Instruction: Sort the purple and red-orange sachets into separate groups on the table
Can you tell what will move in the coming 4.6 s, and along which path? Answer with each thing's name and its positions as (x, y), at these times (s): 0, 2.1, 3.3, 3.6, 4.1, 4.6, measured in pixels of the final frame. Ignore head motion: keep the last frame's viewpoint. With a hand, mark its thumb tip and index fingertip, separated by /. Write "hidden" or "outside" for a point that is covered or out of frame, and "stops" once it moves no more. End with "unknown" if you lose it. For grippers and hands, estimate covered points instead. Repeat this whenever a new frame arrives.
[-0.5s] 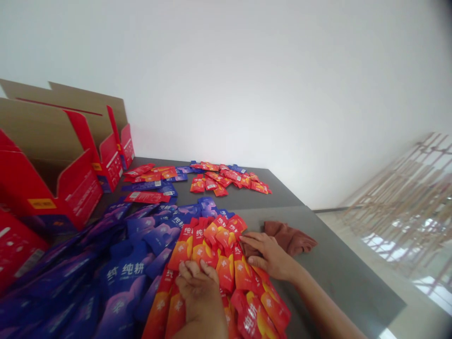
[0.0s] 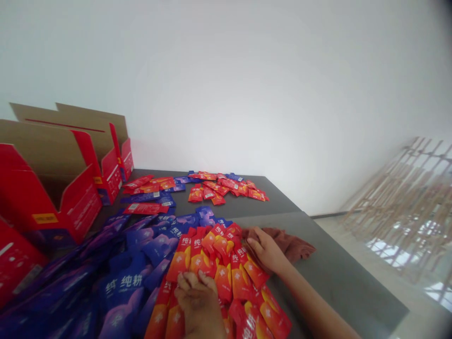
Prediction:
brown cloth: (286, 245) (290, 232) (277, 252) (272, 249) (275, 246) (279, 245)
red-orange sachet: (218, 201) (219, 200) (236, 269) hidden hidden hidden
right hand: (247, 244)/(243, 238) (223, 198)/(233, 199) (254, 269)/(250, 261) (237, 249)/(235, 240) (245, 229)/(239, 226) (242, 245)/(236, 236)

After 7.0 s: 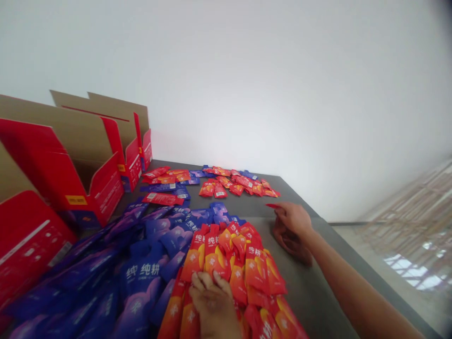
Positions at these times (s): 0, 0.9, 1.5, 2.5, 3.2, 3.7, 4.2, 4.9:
brown cloth: (292, 244) (292, 256) (294, 254) (292, 253) (300, 254) (285, 228) (285, 228) (283, 242)
red-orange sachet: (220, 192) (220, 192) (220, 192) (220, 192) (220, 192) (220, 191) (230, 196) (236, 279)
left hand: (211, 294)/(212, 277) (208, 290)/(213, 273) (217, 297)/(217, 273) (213, 297)/(215, 274) (208, 299)/(210, 276) (207, 304)/(208, 285) (211, 298)/(215, 279) (212, 296)/(211, 278)
right hand: (278, 206)/(274, 203) (248, 302)/(243, 258) (255, 271)/(252, 251) (244, 272)/(239, 258) (262, 237)/(259, 244) (215, 196)/(219, 195) (235, 197)/(239, 199) (259, 261)/(259, 256)

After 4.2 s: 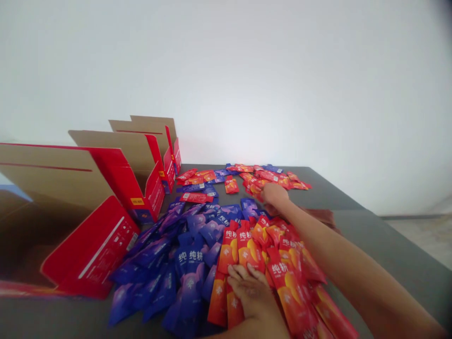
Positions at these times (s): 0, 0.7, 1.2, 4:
brown cloth: (319, 218) (318, 233) (308, 236) (306, 228)
red-orange sachet: (256, 190) (271, 267) hidden hidden
right hand: (261, 191)/(265, 193) (293, 251)/(292, 246) (255, 259)/(251, 240) (289, 264)/(284, 246)

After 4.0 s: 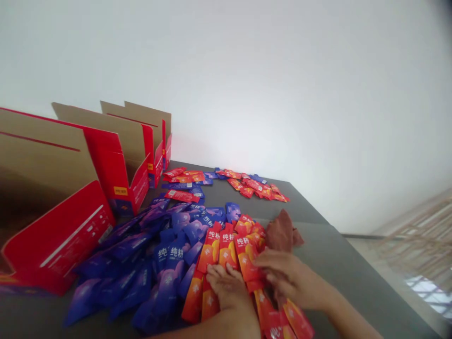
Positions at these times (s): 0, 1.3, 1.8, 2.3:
right hand: (264, 267)/(261, 251) (233, 232)/(233, 222) (238, 228)/(236, 223) (251, 234)/(243, 228)

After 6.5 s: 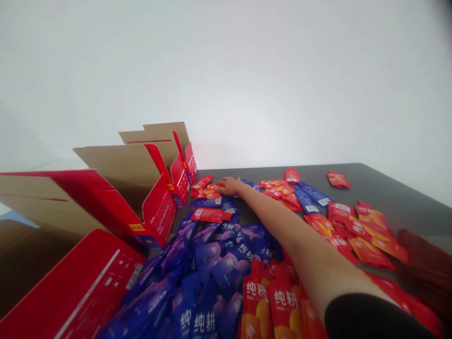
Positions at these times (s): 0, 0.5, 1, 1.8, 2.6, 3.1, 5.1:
brown cloth: (427, 264) (427, 264) (427, 264) (427, 264) outside outside outside
red-orange sachet: hidden hidden (290, 225) hidden (367, 320) hidden hidden

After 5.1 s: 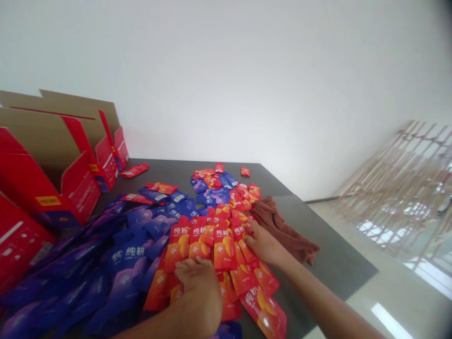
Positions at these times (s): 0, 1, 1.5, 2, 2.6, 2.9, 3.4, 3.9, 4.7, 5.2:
brown cloth: (284, 231) (275, 238) (271, 239) (275, 239) (276, 221) (276, 221) (276, 221) (276, 218) (281, 219) (281, 246)
purple sachet: (220, 197) (220, 197) (220, 197) (220, 197) (217, 194) (222, 194) (245, 240) (262, 246) (262, 246) hidden
right hand: (247, 235)/(243, 225) (251, 235)/(245, 222) (249, 245)/(243, 227) (262, 203)/(262, 194) (222, 198)/(222, 190) (229, 199)/(228, 193) (248, 227)/(247, 228) (270, 211)/(265, 207) (287, 211)/(280, 211) (266, 267)/(260, 244)

